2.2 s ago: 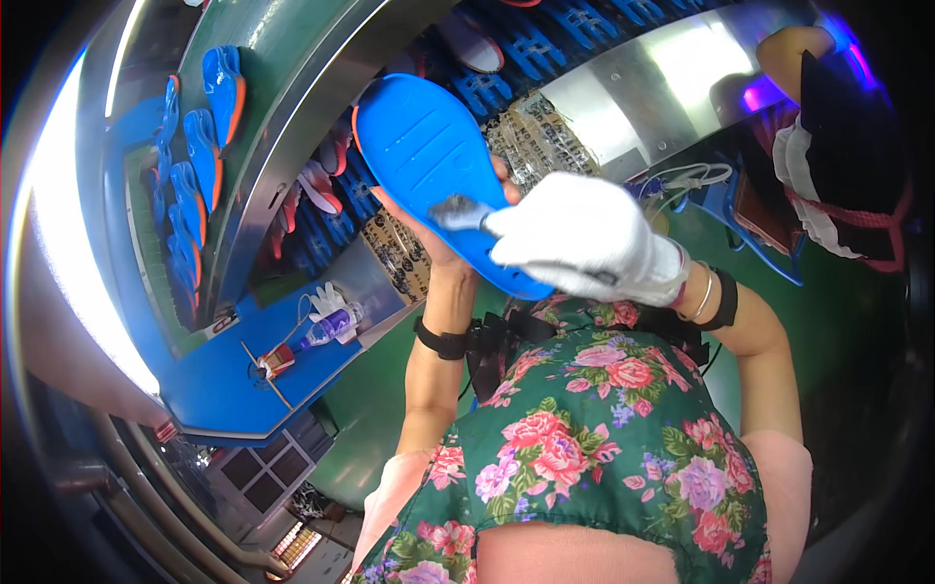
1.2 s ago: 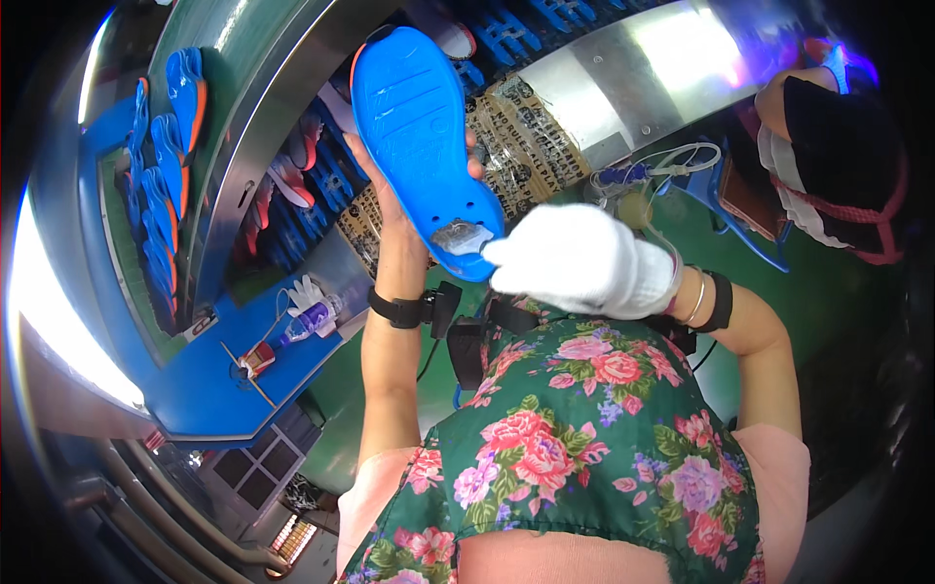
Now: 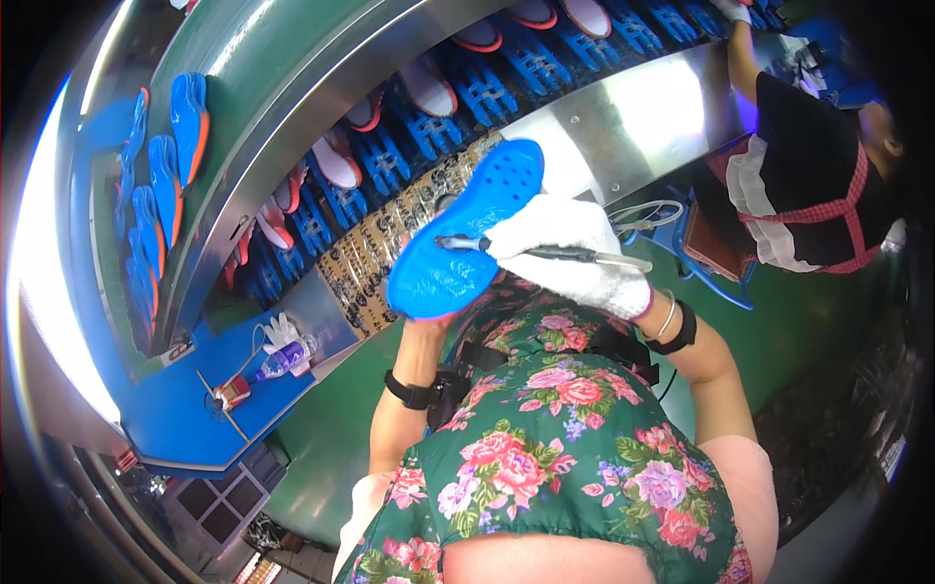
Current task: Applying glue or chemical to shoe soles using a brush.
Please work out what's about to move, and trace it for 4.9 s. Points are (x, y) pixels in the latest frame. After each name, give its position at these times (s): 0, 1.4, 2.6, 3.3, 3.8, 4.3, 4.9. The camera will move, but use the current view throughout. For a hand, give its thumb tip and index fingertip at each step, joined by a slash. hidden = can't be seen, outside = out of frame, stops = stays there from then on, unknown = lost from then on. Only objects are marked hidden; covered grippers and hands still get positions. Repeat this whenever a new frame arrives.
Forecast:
glue brush with black handle and feed tube: (494, 245) (470, 215) (483, 313) (492, 305) (489, 292) (520, 129) (552, 242)
blue shoe sole with orange edge: (467, 231) (438, 204) (424, 191) (476, 196) (468, 190) (478, 220) (355, 217)
left hand: (408, 238)/(466, 219) (409, 226)/(463, 179) (375, 216)/(467, 172) (414, 195)/(483, 179) (407, 191)/(484, 180) (428, 217)/(500, 208) (305, 276)/(403, 186)
right hand: (511, 261)/(502, 246) (498, 254)/(488, 236) (511, 333)/(500, 326) (517, 337)/(500, 331) (507, 317)/(502, 306) (535, 169)/(523, 156) (571, 243)/(563, 227)

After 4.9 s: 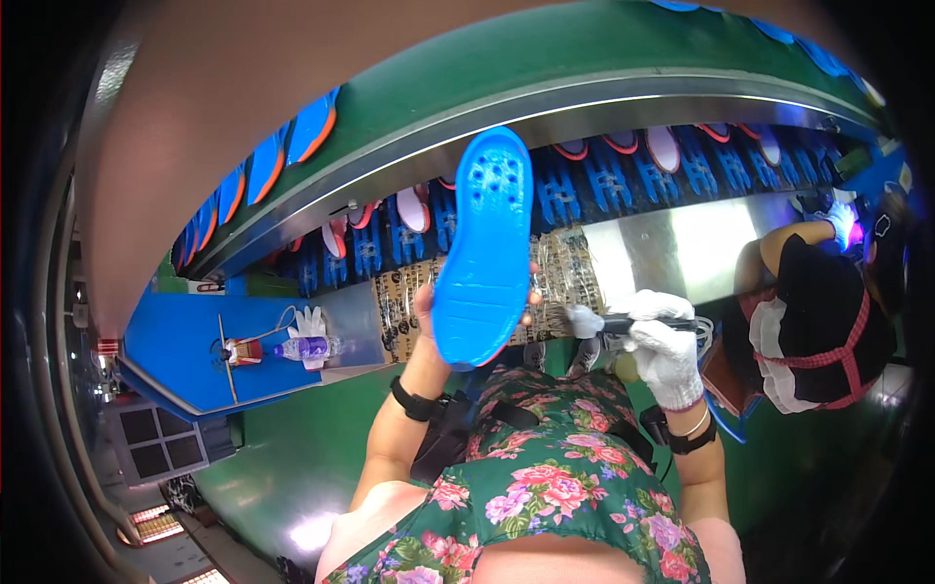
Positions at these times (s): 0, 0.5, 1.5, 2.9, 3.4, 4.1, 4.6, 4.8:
glue brush with black handle and feed tube: (617, 324) (568, 316) (629, 304) (535, 254) (498, 257) (495, 292) (532, 287) (514, 332)
blue shoe sole with orange edge: (486, 248) (380, 109) (357, 79) stops
blue shoe sole with orange edge: hidden hidden hidden (509, 276) (518, 266) (494, 259) (485, 255) (481, 244)
left hand: (411, 278)/(511, 242) (343, 129)/(395, 94) (670, 10)/outside (432, 253)/(509, 229) (455, 255)/(527, 237) (422, 246)/(504, 223) (417, 239)/(516, 236) (423, 230)/(525, 230)
right hand: (630, 330)/(628, 315) (582, 320)/(576, 306) (637, 309)/(632, 300) (554, 282)/(553, 255) (543, 284)/(536, 258) (522, 324)/(510, 303) (547, 331)/(538, 309) (534, 355)/(528, 337)

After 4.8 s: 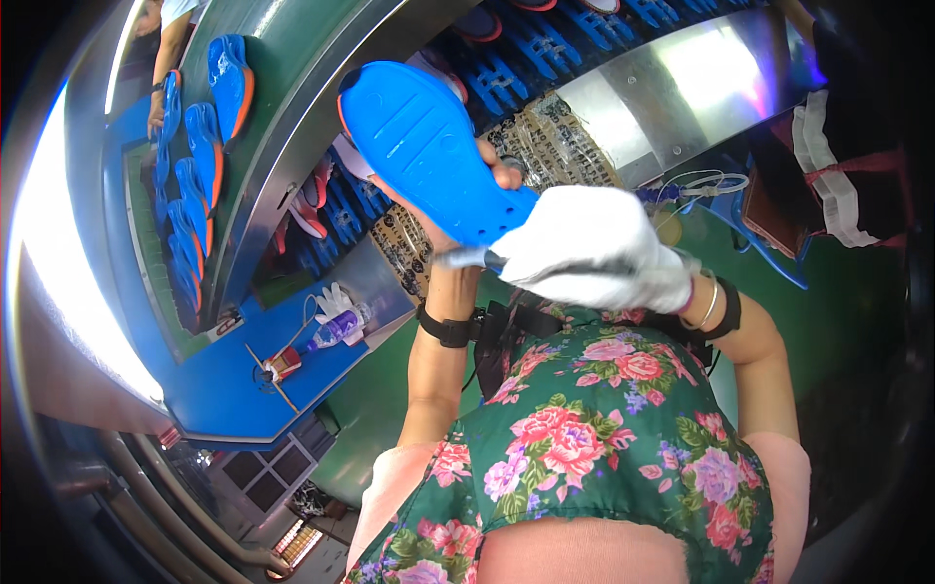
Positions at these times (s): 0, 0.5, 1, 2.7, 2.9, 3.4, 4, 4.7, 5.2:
glue brush with black handle and feed tube: (495, 260) (525, 227) (530, 276) (536, 103) (521, 147) (519, 135) (535, 182) (543, 220) (552, 239)
blue shoe sole with orange edge: (435, 166) (440, 165) (491, 157) (529, 168) (522, 161) (474, 139) (456, 129) (475, 129) (524, 134)
left hand: (371, 182)/(477, 131) (367, 182)/(469, 128) (394, 132)/(517, 114) (494, 195)/(543, 161) (491, 194)/(538, 159) (438, 159)/(503, 107) (406, 158)/(490, 93) (414, 162)/(509, 107) (448, 143)/(535, 124)
right hand: (530, 275)/(512, 262) (551, 269)/(534, 257) (562, 310)/(539, 301) (568, 177)/(534, 142) (564, 207)/(533, 176) (556, 173)/(542, 140) (563, 235)/(548, 217) (570, 249)/(559, 240) (584, 274)/(561, 267)

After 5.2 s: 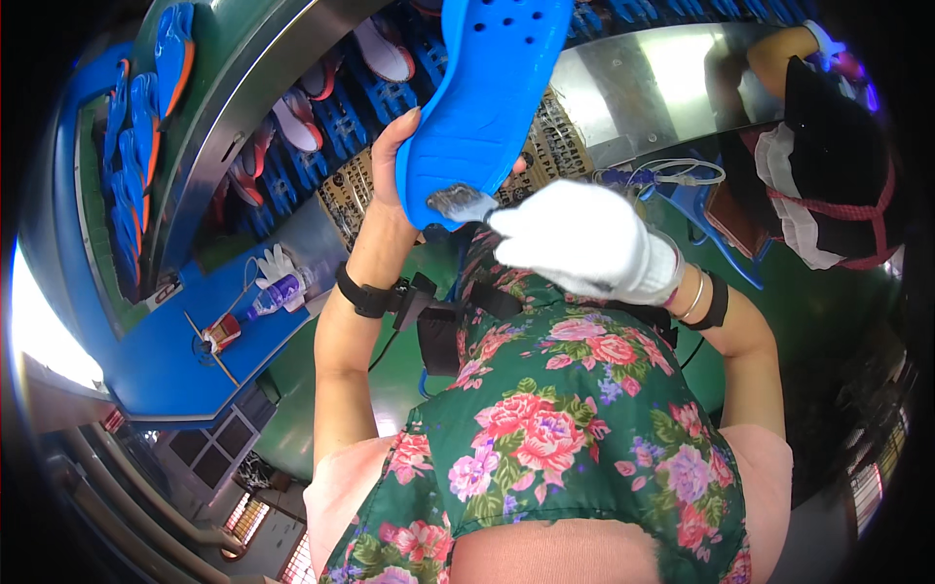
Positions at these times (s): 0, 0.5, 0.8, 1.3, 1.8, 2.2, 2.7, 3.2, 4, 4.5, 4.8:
glue brush with black handle and feed tube: (498, 218) (508, 237) (496, 238) (523, 189) (499, 194) (573, 154) (513, 168) (513, 166) (591, 151) (590, 163) (547, 189)
blue shoe sole with orange edge: (481, 102) (505, 110) (495, 107) (489, 103) (455, 106) (276, 108) (210, 54) (215, 67) (167, 35) stops
left hand: (396, 106)/(495, 92) (419, 109)/(514, 107) (413, 123)/(510, 99) (403, 108)/(503, 92) (387, 130)/(481, 102) (223, 230)/(328, 65) (182, 65)/(224, 4) (241, 32)/(175, 62) unknown
right hand: (531, 258)/(505, 249) (548, 281)/(517, 272) (531, 273)/(514, 264) (555, 207)/(547, 195) (530, 239)/(501, 235) (606, 170)/(602, 136) (532, 173)/(524, 154) (531, 167)/(522, 153) (602, 162)/(595, 148) (599, 171)/(591, 155) (558, 196)/(551, 180)

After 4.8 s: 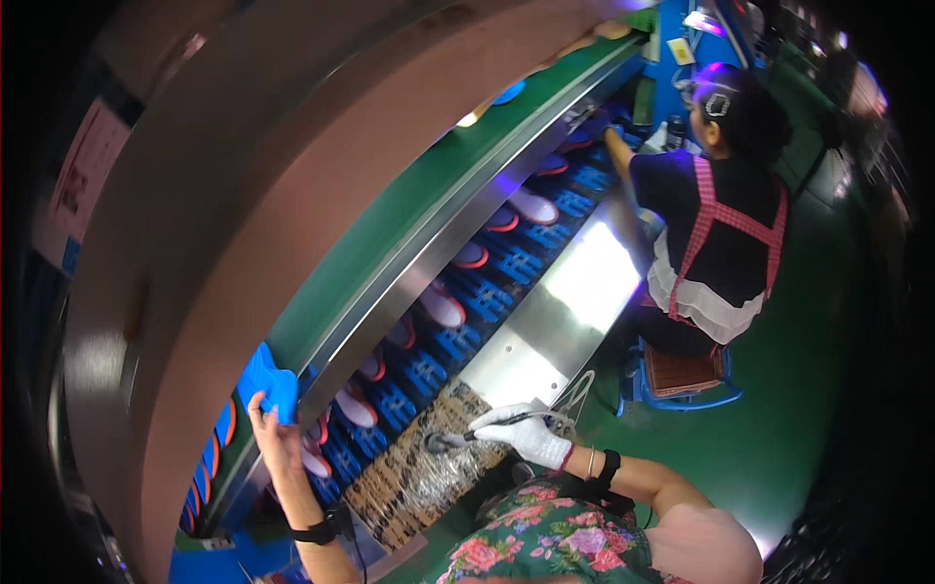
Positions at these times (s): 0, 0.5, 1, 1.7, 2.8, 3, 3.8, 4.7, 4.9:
glue brush with black handle and feed tube: (473, 435) (462, 383) (370, 406) (348, 388) (391, 430) (394, 462) (408, 473) (420, 464) (421, 474)
blue shoe sole with orange edge: (269, 387) (361, 413) (389, 434) (396, 433) (394, 441) (384, 436) (375, 445) (394, 423) (407, 421)
left hand: (275, 410)/(258, 389) (356, 425)/(365, 411) (340, 450)/(385, 403) (346, 446)/(386, 406) (343, 452)/(406, 424) (347, 453)/(409, 422) (333, 461)/(381, 423) (340, 413)/(406, 392) (353, 405)/(425, 395)
right hand: (481, 435)/(475, 429) (476, 382)/(471, 371) (385, 410)/(374, 396) (373, 412)/(353, 396) (417, 451)/(401, 439) (419, 479)/(401, 470) (427, 489)/(414, 474) (444, 481)/(426, 478) (448, 482)/(430, 479)

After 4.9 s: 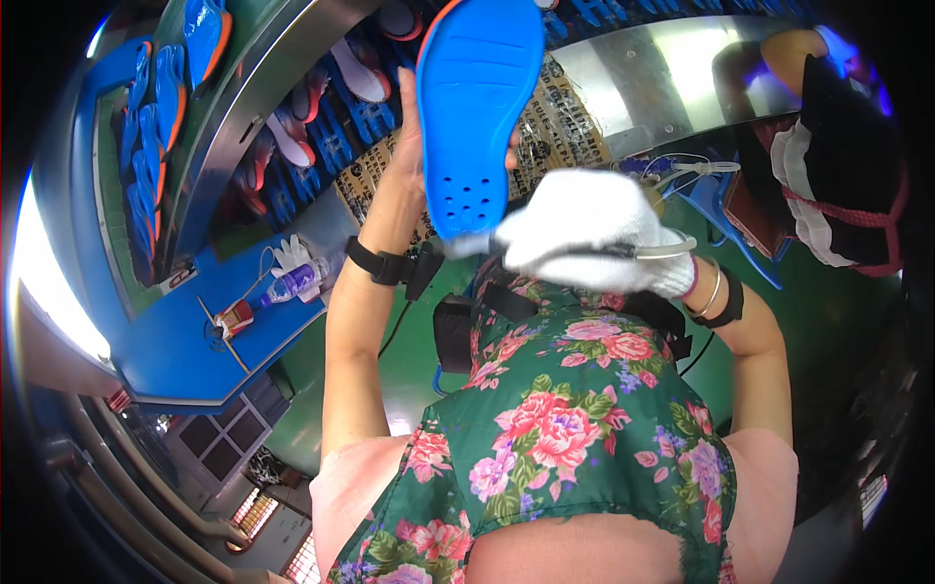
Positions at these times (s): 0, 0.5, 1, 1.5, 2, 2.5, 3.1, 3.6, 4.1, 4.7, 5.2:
glue brush with black handle and feed tube: (500, 239) (552, 134) (563, 167) (569, 93) (530, 96) (531, 78) (539, 111) (525, 207) (548, 168) (550, 188) (539, 195)
blue shoe sole with orange edge: (472, 117) (511, 148) (507, 145) (534, 131) (514, 130) (486, 91) (457, 72) (464, 74) (503, 80) (545, 83) (535, 68)
left hand: (381, 77)/(515, 86) (473, 128)/(518, 119) (441, 146)/(512, 135) (453, 139)/(556, 112) (454, 140)/(543, 110) (452, 100)/(522, 66) (410, 88)/(508, 48) (401, 91)/(516, 56) (421, 83)/(534, 63) (466, 64)/(562, 79) (433, 59)/(547, 64)
right hand: (536, 264)/(518, 260) (580, 151)/(570, 127) (583, 195)/(578, 182) (603, 153)/(600, 117) (573, 143)/(555, 111) (566, 146)/(545, 108) (569, 158)/(559, 130) (561, 227)/(544, 216) (576, 194)/(572, 183) (583, 240)/(560, 226) (577, 224)/(562, 209)

